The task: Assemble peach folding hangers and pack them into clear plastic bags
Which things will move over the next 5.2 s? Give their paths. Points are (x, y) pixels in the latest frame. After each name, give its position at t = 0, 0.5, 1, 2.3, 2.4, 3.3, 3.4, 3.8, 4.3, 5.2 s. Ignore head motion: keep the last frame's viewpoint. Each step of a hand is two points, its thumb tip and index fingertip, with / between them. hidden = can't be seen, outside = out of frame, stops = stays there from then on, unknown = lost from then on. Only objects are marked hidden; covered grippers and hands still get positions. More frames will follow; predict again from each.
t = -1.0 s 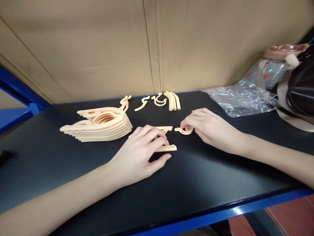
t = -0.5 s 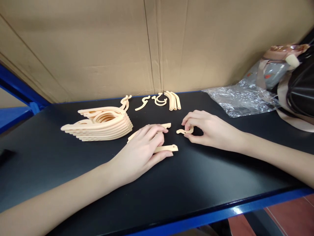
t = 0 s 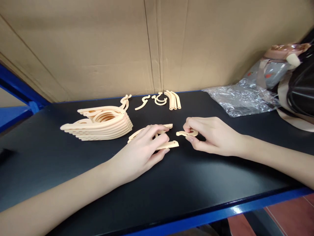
peach folding hanger: (153, 137) (153, 136) (152, 134) (154, 136) (154, 136) (155, 138) (156, 143) (157, 154) (159, 160) (171, 143)
peach hanger end piece: (187, 134) (182, 137) (182, 138) (182, 143) (182, 144) (186, 149) (189, 149) (184, 147) (174, 158) (182, 136)
left hand: (167, 147)/(168, 147) (168, 148)/(167, 145) (169, 146)/(167, 148) (168, 148)/(167, 150) (168, 148)/(165, 151) (170, 153)/(163, 154) (172, 153)/(162, 148) (160, 132)/(164, 133) (161, 136)/(165, 132) (155, 138)/(171, 134)
right hand: (187, 138)/(193, 137) (182, 139)/(188, 146) (182, 142)/(182, 147) (181, 149)/(183, 146) (181, 150)/(184, 147) (180, 156)/(187, 149) (182, 155)/(187, 149) (190, 163)/(186, 163) (187, 177)/(181, 180) (194, 142)/(189, 155)

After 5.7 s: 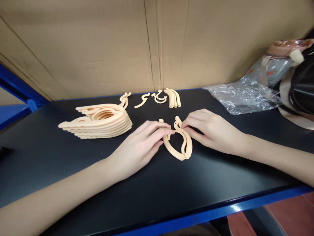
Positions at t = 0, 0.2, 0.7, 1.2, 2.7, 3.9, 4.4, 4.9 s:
peach folding hanger: (177, 141) (174, 144) (172, 145) (169, 134) hidden (95, 112) stops
peach hanger end piece: (177, 123) (166, 132) (162, 137) (157, 126) hidden hidden hidden hidden
left hand: (163, 141)/(176, 134) (174, 158)/(171, 129) (174, 161)/(173, 129) (170, 150)/(167, 120) unknown
right hand: (185, 130)/(183, 131) (181, 149)/(174, 139) (181, 136)/(179, 129) (183, 128)/(187, 136) (181, 126)/(180, 131) (181, 130)/(179, 135) stops

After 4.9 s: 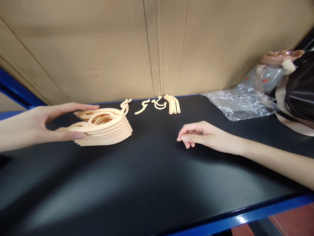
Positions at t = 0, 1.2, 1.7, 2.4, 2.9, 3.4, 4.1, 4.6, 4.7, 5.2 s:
pair of peach hanger end pieces: (123, 106) (123, 106) (123, 106) (123, 106) (123, 106) (123, 106) (123, 104) (157, 101) (165, 110) (168, 139)
left hand: (91, 128)/(95, 108) (83, 131)/(90, 110) (83, 130)/(90, 109) (161, 166)/(173, 148) (166, 164)/(177, 149) (164, 164)/(174, 149) (164, 165)/(174, 150) (164, 162)/(173, 148) (163, 157)/(173, 143) (159, 145)/(164, 143)
right hand: (181, 138)/(179, 144) (181, 140)/(180, 145) (181, 141)/(179, 145) (183, 136)/(178, 138) (168, 122)/(167, 124) (126, 100)/(120, 99) (135, 96)/(135, 100) (172, 94)/(170, 96) (181, 106)/(175, 105) (186, 140)/(174, 137)

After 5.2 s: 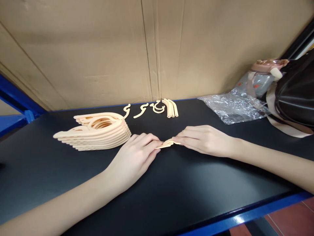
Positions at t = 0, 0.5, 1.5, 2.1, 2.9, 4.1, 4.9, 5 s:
peach hanger hook: (157, 111) (157, 111) (157, 111) (157, 111) (156, 111) (194, 145) stops
left hand: (158, 148)/(163, 147) (158, 151)/(163, 146) (160, 154)/(163, 155) (157, 150)/(160, 147) (155, 149)/(161, 146) (156, 150)/(162, 147) stops
right hand: (184, 144)/(173, 140) (181, 149)/(172, 144) (181, 149)/(170, 145) (179, 142)/(171, 133) (161, 111)/(161, 111) (200, 144)/(203, 150) (166, 105)/(169, 102) (166, 105)/(169, 103)

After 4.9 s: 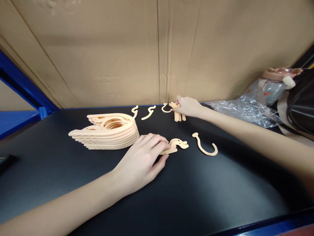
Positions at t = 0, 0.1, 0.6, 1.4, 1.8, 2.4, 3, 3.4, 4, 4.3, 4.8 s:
pair of peach hanger end pieces: (173, 146) (173, 146) (173, 146) (173, 145) (173, 146) (181, 160) (183, 171) stops
peach hanger hook: (204, 151) (204, 151) (204, 151) (204, 151) (204, 151) (204, 151) (205, 151) (202, 143) (195, 119) (191, 122) (188, 126)
curved peach hanger arm: (181, 115) (180, 115) (182, 111) (193, 110) (170, 127) (171, 143) (177, 146) (177, 147) (180, 143) (178, 152) (179, 154)
curved peach hanger arm: (184, 116) (183, 116) (186, 112) (195, 108) (171, 124) (171, 139) (175, 143) stops
left hand: (166, 154)/(171, 152) (165, 154)/(171, 152) (166, 154)/(171, 152) (166, 154)/(172, 151) (166, 155)/(172, 153) (174, 171)/(183, 167) (161, 150)/(153, 151) (159, 151)/(152, 154) (154, 134)/(152, 141) (158, 135)/(157, 140) (160, 136)/(164, 142)
right hand: (174, 108)/(177, 106) (174, 108)/(177, 106) (181, 106)/(185, 103) (189, 108)/(194, 102) (176, 130)/(175, 121) (174, 143)/(177, 137) (204, 135)/(196, 140) (206, 129)/(209, 133) (194, 137)/(197, 140) (189, 134)/(190, 139) (186, 137)/(179, 126)

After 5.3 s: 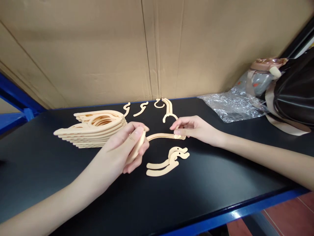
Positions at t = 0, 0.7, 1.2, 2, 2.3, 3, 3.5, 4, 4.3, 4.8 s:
peach hanger hook: (175, 117) (177, 120) (178, 123) (174, 120) (174, 121) (173, 123) (172, 124) (173, 122) (174, 122) (179, 125)
curved peach hanger arm: (139, 145) (131, 154) (137, 152) (146, 147) (148, 149) (150, 148) (151, 148) (148, 149) (147, 150) (145, 149)
left hand: (146, 128)/(148, 138) (151, 156)/(142, 167) (157, 152)/(157, 156) (157, 150)/(164, 147) (159, 151)/(165, 143) (161, 152)/(168, 144) (157, 151)/(169, 146) (152, 151)/(168, 142) (148, 151)/(167, 141) (155, 150)/(166, 136)
right hand: (174, 135)/(171, 131) (175, 132)/(172, 122) (175, 130)/(172, 123) (175, 127)/(174, 125) (177, 131)/(175, 128) (176, 132)/(173, 128) (174, 135)/(172, 133) (174, 132)/(178, 130) (174, 133)/(180, 128) (176, 136)/(180, 128)

